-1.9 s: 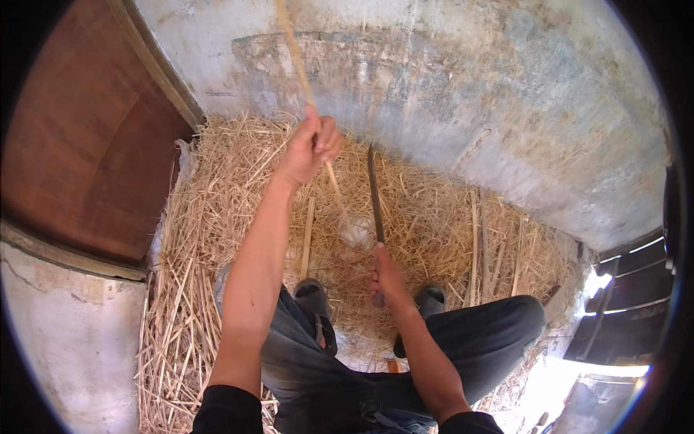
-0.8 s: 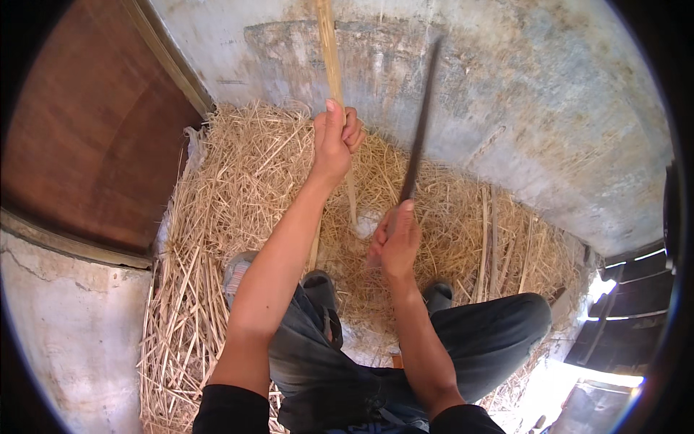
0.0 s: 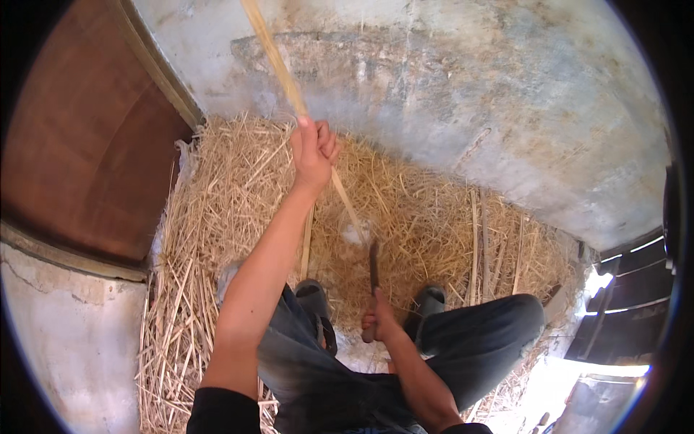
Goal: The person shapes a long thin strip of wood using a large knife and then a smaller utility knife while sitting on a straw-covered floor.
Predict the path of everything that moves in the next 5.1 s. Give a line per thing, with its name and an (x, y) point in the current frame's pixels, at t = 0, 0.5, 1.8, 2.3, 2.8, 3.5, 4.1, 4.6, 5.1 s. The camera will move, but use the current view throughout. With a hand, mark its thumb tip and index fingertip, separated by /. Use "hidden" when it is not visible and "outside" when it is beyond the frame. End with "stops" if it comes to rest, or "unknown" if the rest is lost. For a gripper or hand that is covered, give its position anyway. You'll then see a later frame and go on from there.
long tapered wood strip: (318, 141) (326, 147) (331, 135) (319, 128) (329, 133) (306, 142) (283, 139) (232, 135) (202, 140)
large dark machete knife: (374, 282) (432, 195) (352, 248) (347, 249) (345, 263) (342, 288) (391, 230) (382, 231) (366, 213)
left hand: (299, 115)/(316, 148) (319, 122)/(325, 154) (326, 107)/(334, 142) (310, 101)/(318, 136) (325, 100)/(326, 136) (301, 105)/(304, 143) (251, 115)/(277, 147) (170, 89)/(198, 62) (122, 92)/(165, 121)
right hand: (374, 287)/(365, 303) (413, 264)/(382, 278) (367, 267)/(358, 290) (366, 262)/(360, 281) (363, 271)/(355, 290) (348, 299)/(346, 318) (375, 260)/(377, 277) (368, 266)/(372, 280) (388, 250)/(372, 282)

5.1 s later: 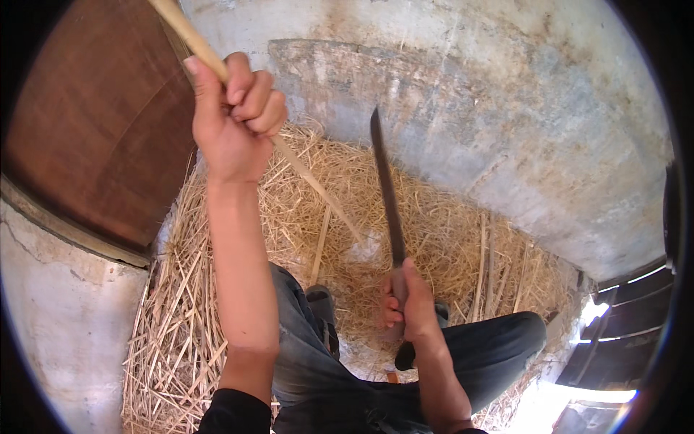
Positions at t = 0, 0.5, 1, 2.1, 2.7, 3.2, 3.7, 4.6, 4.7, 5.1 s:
long tapered wood strip: (266, 128) (327, 130) (347, 113) (361, 114) (381, 111) (434, 126) (421, 132) (421, 138) (412, 136) (409, 139)
large dark machete knife: (394, 222) (462, 245) (517, 227) (442, 284) (512, 239) (543, 237) (435, 286) (605, 224) (554, 259) (466, 226)
left hand: (187, 62)/(229, 102) (290, 17)/(325, 78) (316, 4)/(339, 58) (325, 22)/(350, 76) (352, 10)/(371, 72) (451, 13)/(438, 72) (420, 44)/(416, 96) (425, 95)/(414, 139) (417, 95)/(410, 143) (409, 95)/(401, 145)
right hand: (411, 259)/(393, 289) (485, 275)/(452, 314) (517, 277)/(473, 315) (447, 313)/(433, 346) (509, 297)/(472, 321) (546, 285)/(501, 312) (442, 300)/(426, 324) (589, 241)/(541, 236) (530, 279)/(482, 271) (463, 268)/(435, 292)

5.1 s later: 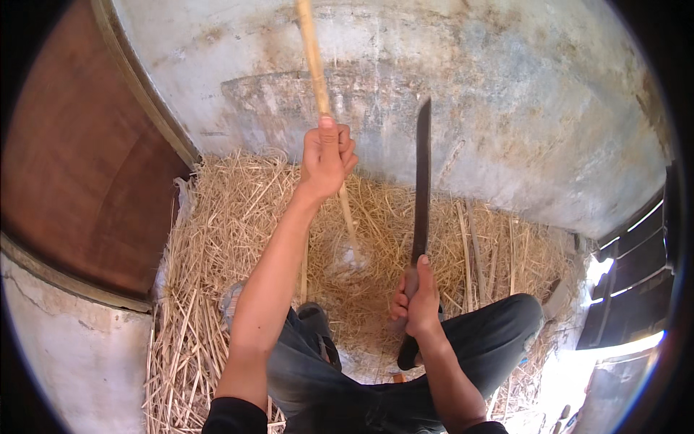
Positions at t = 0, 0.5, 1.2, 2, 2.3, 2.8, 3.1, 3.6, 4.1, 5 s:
long tapered wood strip: (332, 150) (312, 150) (294, 154) (286, 152) (286, 152) (284, 150) (300, 146) (291, 155) (278, 161) (273, 167)
large dark machete knife: (422, 217) (382, 193) (386, 235) (402, 222) (378, 251) (357, 231) (354, 274) (364, 255) (388, 202) (374, 289)
left hand: (320, 112)/(329, 157) (301, 116)/(311, 155) (270, 124)/(287, 164) (253, 119)/(274, 160) (257, 123)/(281, 161) (255, 123)/(280, 157) (282, 120)/(286, 150) (278, 125)/(282, 160) (283, 131)/(280, 167) (281, 137)/(271, 170)
right hand: (426, 257)/(405, 286) (399, 215)/(380, 251) (393, 258)/(377, 286) (382, 268)/(360, 289) (380, 277)/(369, 303) (372, 249)/(357, 278) (357, 280)/(347, 295) (366, 279)/(366, 298) (375, 258)/(365, 280) (376, 297)/(373, 316)

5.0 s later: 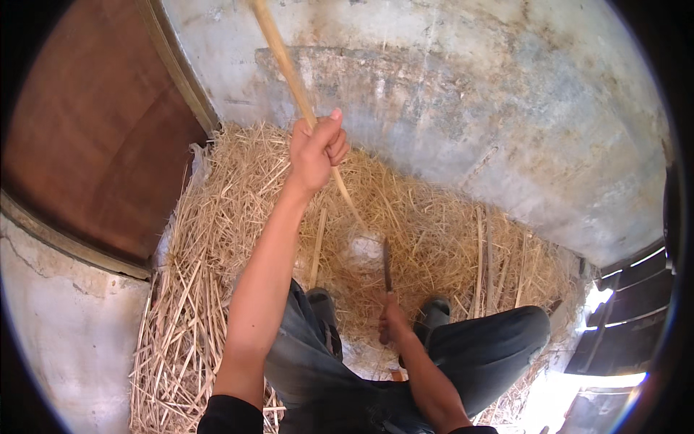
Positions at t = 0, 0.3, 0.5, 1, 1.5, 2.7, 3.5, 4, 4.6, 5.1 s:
long tapered wood strip: (322, 143) (327, 138) (324, 134) (320, 135) (333, 138) (337, 140) (364, 136) (348, 136) (331, 137) (326, 132)
large dark machete knife: (388, 284) (410, 203) (390, 225) (385, 260) (382, 266) (404, 240) (367, 262) (362, 271) (362, 299) (380, 242)
left hand: (337, 112)/(318, 145) (342, 103)/(327, 139) (324, 96)/(332, 127) (312, 104)/(328, 110) (334, 110)/(348, 123) (318, 100)/(333, 137) (363, 101)/(363, 140) (347, 100)/(350, 135) (325, 98)/(331, 136) (316, 92)/(324, 130)
right hand: (389, 292)/(383, 311) (412, 244)/(400, 270) (395, 263)/(391, 288) (389, 278)/(384, 298) (386, 281)/(378, 302) (409, 261)/(395, 283) (373, 282)/(367, 305) (369, 293)/(364, 314) (367, 302)/(369, 323) (374, 264)/(364, 282)

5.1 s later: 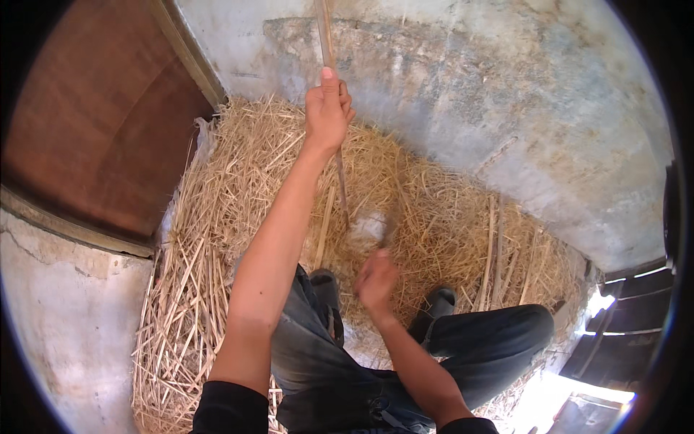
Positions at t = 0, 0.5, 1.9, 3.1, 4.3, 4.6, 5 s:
long tapered wood strip: (333, 109) (307, 120) (243, 130) (337, 159) (326, 146) (358, 134) (272, 83)
large dark machete knife: (388, 228) (436, 189) (438, 248) (480, 260) stops
left hand: (322, 65)/(332, 106) (288, 75)/(304, 112) (165, 104)/(201, 127) (157, 127)/(186, 136) (204, 93)/(230, 76) (365, 112)/(372, 103) (239, 82)/(249, 78)
right hand: (381, 251)/(370, 268) (408, 243)/(385, 265) (430, 256)/(429, 268) (494, 217)/(490, 210) (476, 223)/(462, 220) (462, 254)/(443, 248) (499, 300)/(496, 301)

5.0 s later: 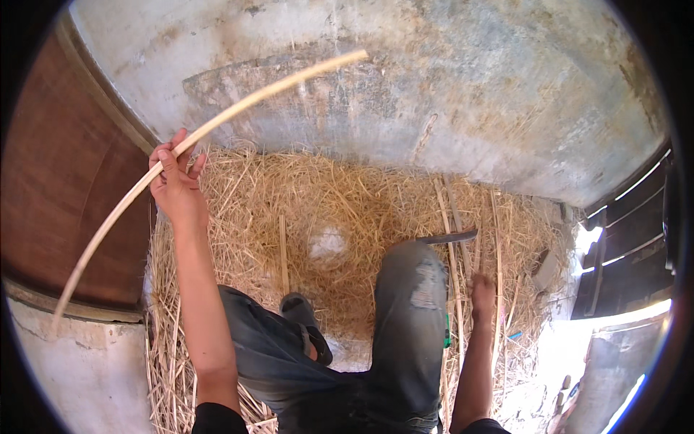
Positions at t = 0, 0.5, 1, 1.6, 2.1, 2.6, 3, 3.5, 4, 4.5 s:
long tapered wood strip: (186, 143) (203, 152) (211, 188) (234, 206) (251, 193) (258, 192) (232, 205) (221, 223) (231, 317) (295, 382)
pink utility knife: hidden (507, 317) (507, 317) (507, 317) (507, 317) hidden hidden hidden (540, 319) (519, 343)
flat pale wood slat: (500, 277) (500, 277) (500, 277) (500, 277) (500, 277) (502, 286) (507, 291) (511, 286) (505, 298) (505, 298)
left hand: (161, 150)/(170, 143) (172, 165)/(182, 157) (194, 187)/(202, 180) (217, 204)/(228, 198) (223, 197)/(235, 190) (229, 195)/(241, 190) (206, 206)/(219, 203) (211, 216)/(225, 212) (228, 309)/(240, 298) (290, 381)/(300, 358)
right hand: (476, 274)/(473, 276) (499, 342)/(516, 349) (501, 334)/(514, 337) (501, 323)/(507, 328) (505, 337)/(521, 337) (492, 308)/(503, 303) (499, 315)/(508, 312) (510, 327)/(518, 313) (526, 313)/(531, 320) (500, 310)/(504, 290)

